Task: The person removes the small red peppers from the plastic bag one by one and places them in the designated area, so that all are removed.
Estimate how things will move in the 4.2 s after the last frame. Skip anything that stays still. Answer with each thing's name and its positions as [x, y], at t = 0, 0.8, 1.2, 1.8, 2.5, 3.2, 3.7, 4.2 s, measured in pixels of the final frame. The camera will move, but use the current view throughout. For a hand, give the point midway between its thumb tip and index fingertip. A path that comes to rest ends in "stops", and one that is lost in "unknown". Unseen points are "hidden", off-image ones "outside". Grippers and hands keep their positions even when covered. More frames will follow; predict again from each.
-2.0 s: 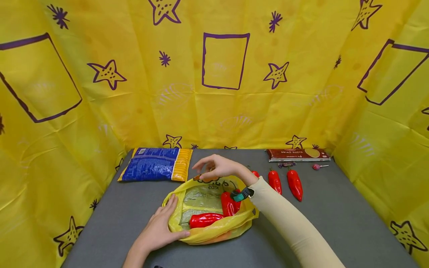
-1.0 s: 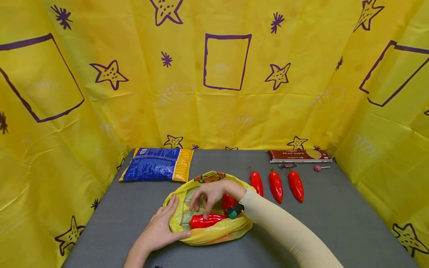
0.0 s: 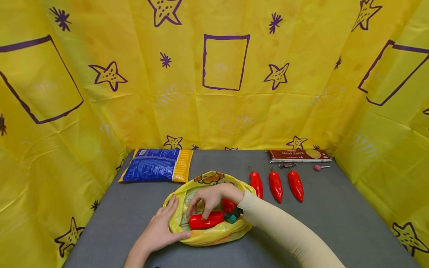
small red pepper: [206, 220] [207, 217] [210, 214] [211, 203] [218, 196] [233, 189] [247, 192] [264, 188]
right hand: [192, 221] [193, 218] [195, 214] [198, 200] [204, 189] [225, 178] [240, 181] [260, 175]

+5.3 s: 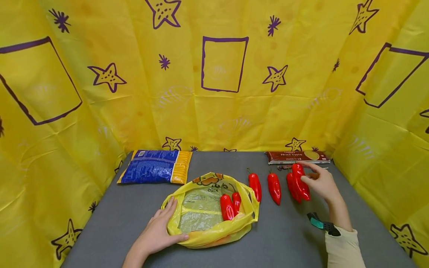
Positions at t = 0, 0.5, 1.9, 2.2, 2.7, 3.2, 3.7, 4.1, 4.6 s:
small red pepper: [301, 182] [315, 187] [311, 187] stops
right hand: [299, 170] [314, 176] [314, 180] [314, 179] [315, 176] [308, 166] [283, 165] [261, 165] [235, 164]

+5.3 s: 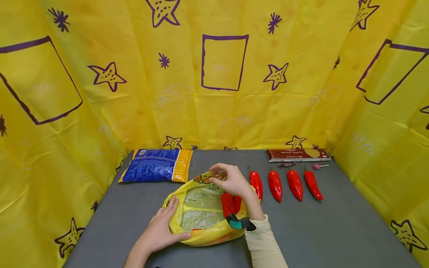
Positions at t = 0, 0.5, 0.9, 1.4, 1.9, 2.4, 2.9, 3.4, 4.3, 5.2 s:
small red pepper: [228, 205] [228, 205] [223, 208] [215, 209] [214, 204] [212, 195] [213, 184] [220, 185] [256, 195] [274, 219]
right hand: [206, 177] [217, 194] [215, 203] [208, 202] [204, 195] [203, 183] [207, 169] [215, 170] [251, 180] [267, 205]

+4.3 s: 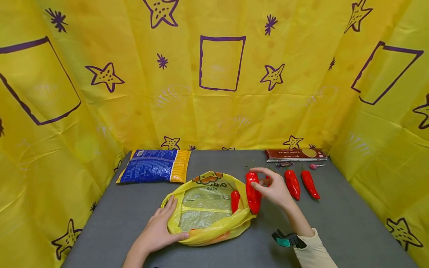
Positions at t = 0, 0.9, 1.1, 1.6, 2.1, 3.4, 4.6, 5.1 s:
small red pepper: [253, 194] [271, 218] stops
right hand: [249, 179] [265, 204] [264, 204] [262, 204] [263, 202] [269, 193] [219, 169] [206, 178]

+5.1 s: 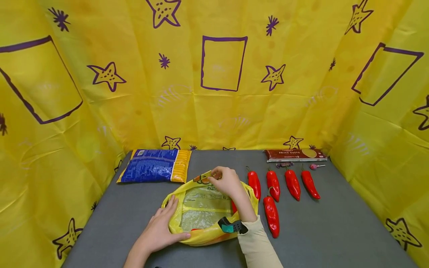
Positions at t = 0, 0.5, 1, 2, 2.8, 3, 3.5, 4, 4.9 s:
small red pepper: [234, 206] [234, 206] [235, 205] [224, 206] [221, 205] [220, 204] [222, 198] [231, 187] [277, 192]
right hand: [207, 178] [221, 185] [228, 197] [216, 200] [213, 198] [212, 197] [215, 187] [225, 175] [275, 180]

